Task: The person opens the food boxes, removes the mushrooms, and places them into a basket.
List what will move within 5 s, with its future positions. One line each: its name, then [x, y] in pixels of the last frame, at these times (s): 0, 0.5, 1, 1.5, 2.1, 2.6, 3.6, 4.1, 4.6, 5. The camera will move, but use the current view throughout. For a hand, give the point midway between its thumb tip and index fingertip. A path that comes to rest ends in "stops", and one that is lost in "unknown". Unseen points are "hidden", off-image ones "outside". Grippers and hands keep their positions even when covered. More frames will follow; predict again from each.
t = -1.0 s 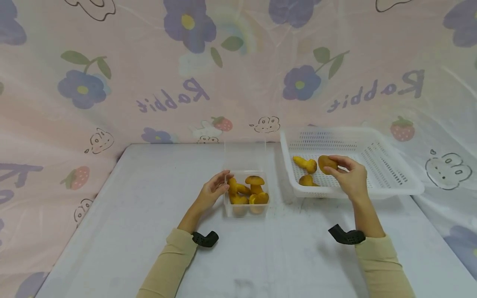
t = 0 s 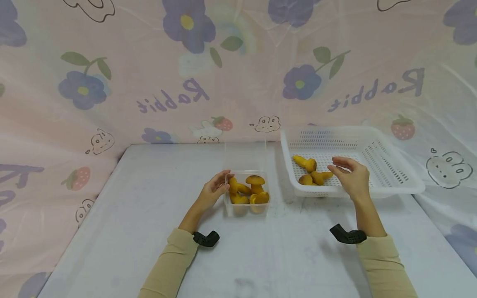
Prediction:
yellow-brown mushroom: [259, 199] [259, 199] [259, 199] [259, 199] [259, 199] [259, 199] [253, 195] [249, 193] [250, 193] [254, 186]
right hand: [334, 162] [327, 163] [309, 169] [294, 178] [278, 186] [270, 194] [262, 190] [258, 190] [260, 191] [265, 186]

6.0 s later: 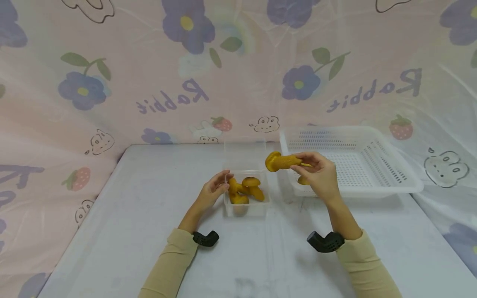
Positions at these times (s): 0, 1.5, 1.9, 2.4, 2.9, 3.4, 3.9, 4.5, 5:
yellow-brown mushroom: [281, 161] [319, 149] [323, 151] [327, 149] [339, 168] stops
right hand: [298, 163] [334, 151] [338, 153] [340, 152] [340, 152] [332, 153] [313, 160] [292, 167] [280, 173]

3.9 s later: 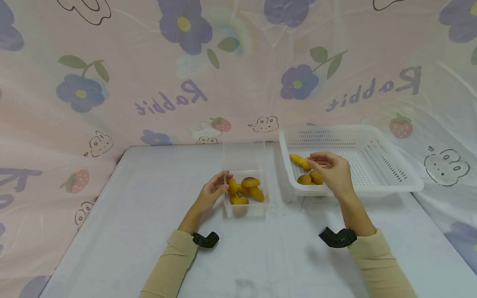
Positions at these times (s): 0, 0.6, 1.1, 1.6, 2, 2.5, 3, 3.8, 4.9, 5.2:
yellow-brown mushroom: [253, 188] [253, 188] [253, 188] [253, 188] [253, 188] [252, 187] [251, 188] [249, 188] [257, 177] [263, 170]
right hand: [312, 159] [291, 167] [279, 173] [264, 180] [257, 181] [251, 182] [252, 187] [254, 182] [265, 168] [272, 161]

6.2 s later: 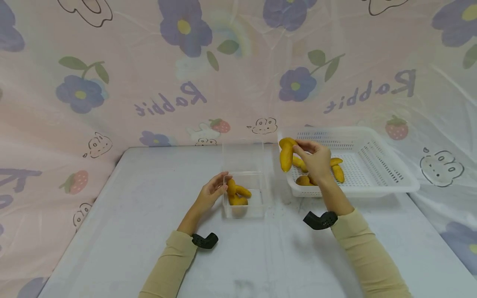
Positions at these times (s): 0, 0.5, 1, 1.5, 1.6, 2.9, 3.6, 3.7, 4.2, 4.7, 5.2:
yellow-brown mushroom: [287, 153] [300, 147] [312, 141] [323, 143] [323, 144] [321, 162] stops
right hand: [297, 144] [312, 136] [324, 132] [332, 134] [332, 135] [328, 143] [309, 148] [308, 148] [295, 155] [280, 164] [262, 174]

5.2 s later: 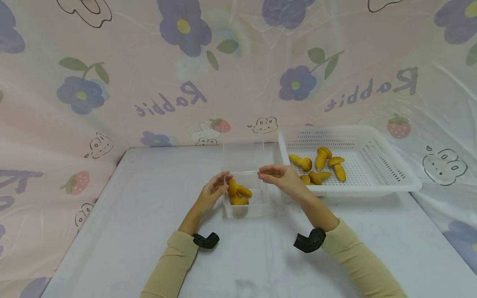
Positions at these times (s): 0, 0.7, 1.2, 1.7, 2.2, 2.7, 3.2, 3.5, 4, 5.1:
yellow-brown mushroom: [238, 189] [238, 189] [238, 189] [235, 188] [235, 188] [236, 187] [236, 184] [237, 184] [241, 183] [256, 172]
right hand: [262, 174] [243, 181] [237, 183] [236, 186] [236, 188] [237, 185] [237, 183] [239, 183] [243, 181] [262, 168]

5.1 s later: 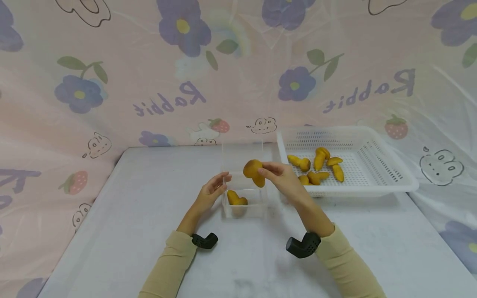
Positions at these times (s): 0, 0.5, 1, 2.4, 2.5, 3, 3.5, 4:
yellow-brown mushroom: [255, 172] [266, 166] [278, 162] [319, 161] [323, 162] [338, 163] [349, 166] [353, 168]
right hand: [261, 168] [273, 161] [286, 157] [330, 158] [333, 158] [348, 157] [358, 161] [362, 164]

